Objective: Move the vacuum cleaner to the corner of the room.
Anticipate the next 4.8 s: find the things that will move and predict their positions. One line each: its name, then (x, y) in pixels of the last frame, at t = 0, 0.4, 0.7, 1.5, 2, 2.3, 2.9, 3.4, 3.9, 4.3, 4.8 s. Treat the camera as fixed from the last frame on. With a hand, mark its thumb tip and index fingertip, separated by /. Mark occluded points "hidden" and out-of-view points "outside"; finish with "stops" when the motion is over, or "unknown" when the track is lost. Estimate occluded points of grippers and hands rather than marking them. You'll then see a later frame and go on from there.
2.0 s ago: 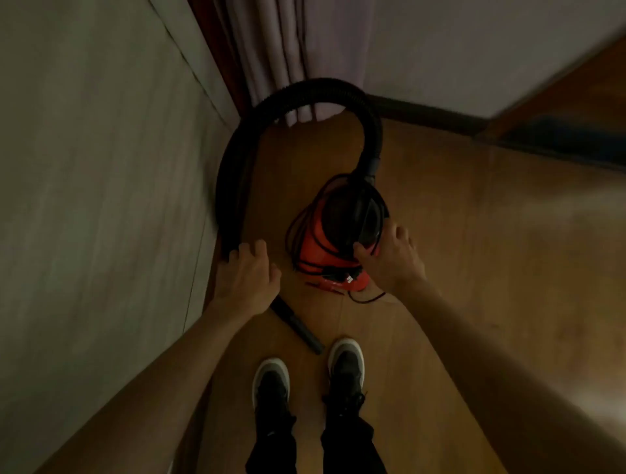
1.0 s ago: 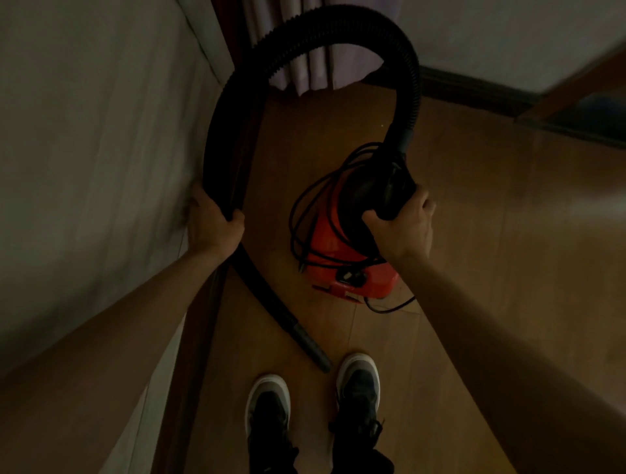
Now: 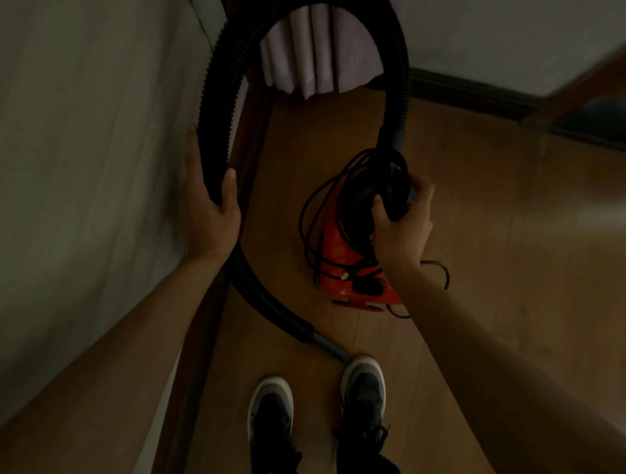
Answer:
red and black vacuum cleaner with hose: (359, 238) (391, 238) (483, 223) hidden hidden hidden hidden hidden hidden hidden hidden
black power plug with cord: (356, 269) (404, 291) outside hidden hidden hidden hidden hidden hidden hidden hidden
left hand: (227, 164)/(185, 134) (200, 115)/(154, 59) (209, 1)/outside unknown
right hand: (381, 197)/(408, 178) (416, 179)/(446, 157) (540, 121)/(584, 89) unknown

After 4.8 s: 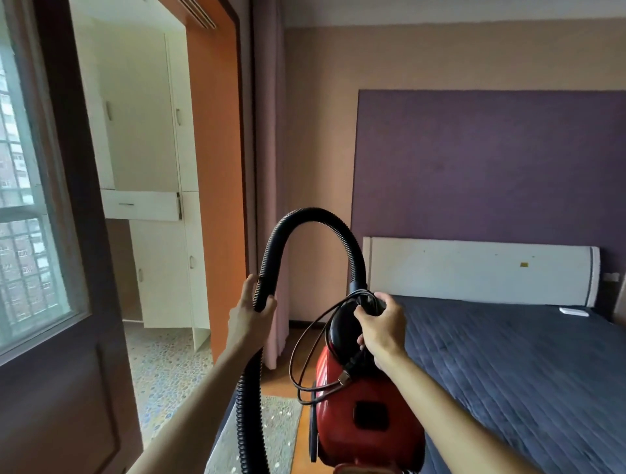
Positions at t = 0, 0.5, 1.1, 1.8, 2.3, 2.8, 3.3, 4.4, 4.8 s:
red and black vacuum cleaner with hose: (364, 387) (362, 328) (339, 286) (349, 261) (356, 251) (346, 245) (335, 238) (316, 245) (308, 251)
black power plug with cord: (351, 369) (352, 319) (335, 281) (344, 258) (351, 249) (341, 244) (332, 237) (312, 246) (306, 253)
left hand: (272, 297)/(263, 274) (291, 267)/(283, 252) (292, 244)/(287, 233) (312, 227)/(307, 219) (321, 223)/(316, 217) (317, 221)/(313, 216) (308, 216)/(305, 211) (289, 230)/(283, 226) (281, 238)/(274, 233)
right hand: (357, 306)/(368, 294) (356, 274)/(364, 266) (340, 250)/(347, 245) (348, 235)/(353, 231) (353, 229)/(357, 225) (343, 227)/(346, 224) (332, 221)/(334, 219) (303, 234)/(303, 231) (295, 241)/(294, 239)

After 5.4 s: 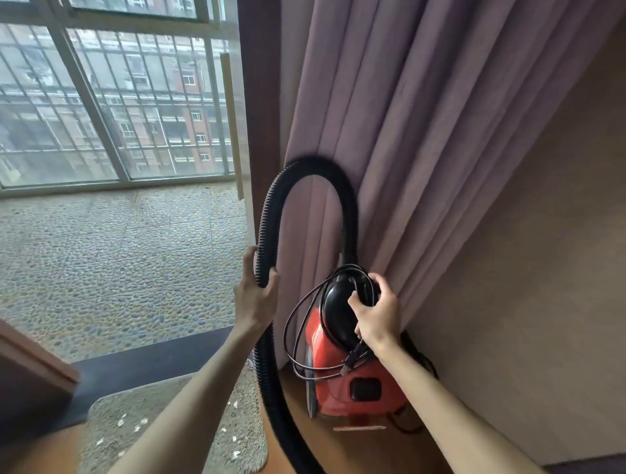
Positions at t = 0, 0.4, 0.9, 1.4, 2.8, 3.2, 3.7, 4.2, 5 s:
red and black vacuum cleaner with hose: (352, 358) (370, 379) (353, 402) (337, 423) (323, 437) stops
black power plug with cord: (351, 361) (374, 387) (358, 412) (338, 436) (319, 450) stops
left hand: (273, 269)/(260, 246) (285, 311)/(270, 290) (287, 353)/(271, 338) (281, 383)/(267, 370) (265, 407)/(257, 395) (260, 409)/(253, 397) (262, 426)/(251, 405) (282, 427)/(267, 418) (324, 402)/(303, 379)
right hand: (353, 292)/(364, 279) (362, 326)/(370, 310) (349, 356)/(355, 344) (333, 386)/(338, 372) (319, 411)/(325, 399) (321, 410)/(327, 399) (324, 412)/(330, 401) (331, 423)/(335, 399) (352, 404)/(352, 372)

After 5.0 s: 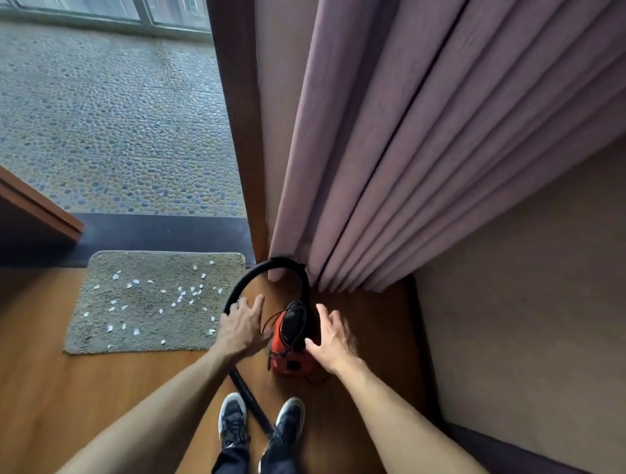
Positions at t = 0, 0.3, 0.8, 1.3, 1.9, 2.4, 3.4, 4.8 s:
left hand: (274, 324)/(261, 293) (292, 318)/(276, 281) (288, 330)/(286, 298) (271, 341)/(280, 311) (272, 361)/(272, 341) (272, 367)/(265, 352) (257, 370)/(248, 360) (312, 335)/(313, 333)
right hand: (306, 336)/(321, 302) (320, 337)/(334, 296) (320, 359)/(343, 327) (292, 377)/(317, 357) (293, 364)/(305, 342) (294, 352)/(296, 330) (290, 354)/(290, 329) (287, 351)/(284, 346)

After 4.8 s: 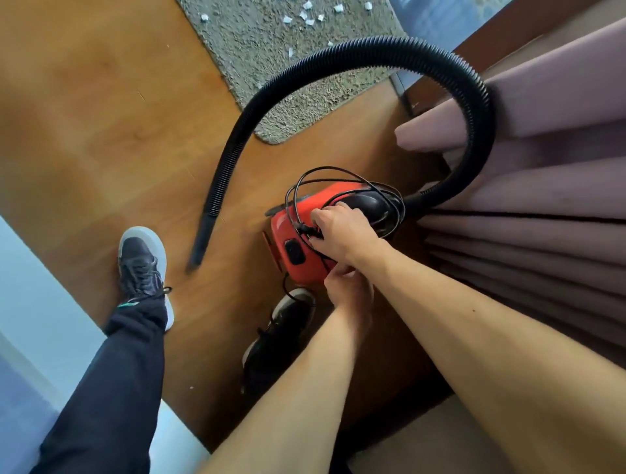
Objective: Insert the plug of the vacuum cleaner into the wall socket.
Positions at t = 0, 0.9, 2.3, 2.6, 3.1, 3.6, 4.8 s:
black power plug with cord: (306, 230) (340, 133) hidden hidden hidden hidden hidden
left hand: (366, 264)/(371, 263) (373, 224)/(397, 214) unknown
right hand: (310, 232)/(315, 219) (333, 139)/(352, 149) unknown

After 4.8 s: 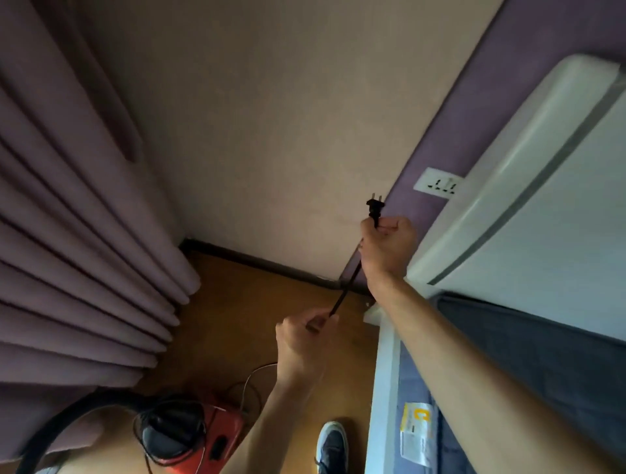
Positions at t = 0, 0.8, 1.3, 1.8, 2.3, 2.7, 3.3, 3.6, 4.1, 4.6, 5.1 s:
black power plug with cord: (376, 207) (435, 189) stops
left hand: (334, 316)/(337, 311) (407, 269)/(412, 264) (405, 267)/(408, 264) (404, 264)/(407, 260) (402, 265)/(406, 263) (406, 264)/(412, 261) (395, 267)/(402, 269) (398, 262)/(408, 257) (396, 264)/(413, 256) (400, 259)/(405, 255) (404, 260)/(405, 254)
right hand: (366, 217)/(373, 224) (429, 197)/(432, 199) (434, 201)/(435, 202) (434, 202)/(434, 203) (435, 203)/(434, 203) (436, 203)/(436, 202) (434, 204)/(436, 203) (435, 204)/(439, 201) (437, 199)/(439, 196) stops

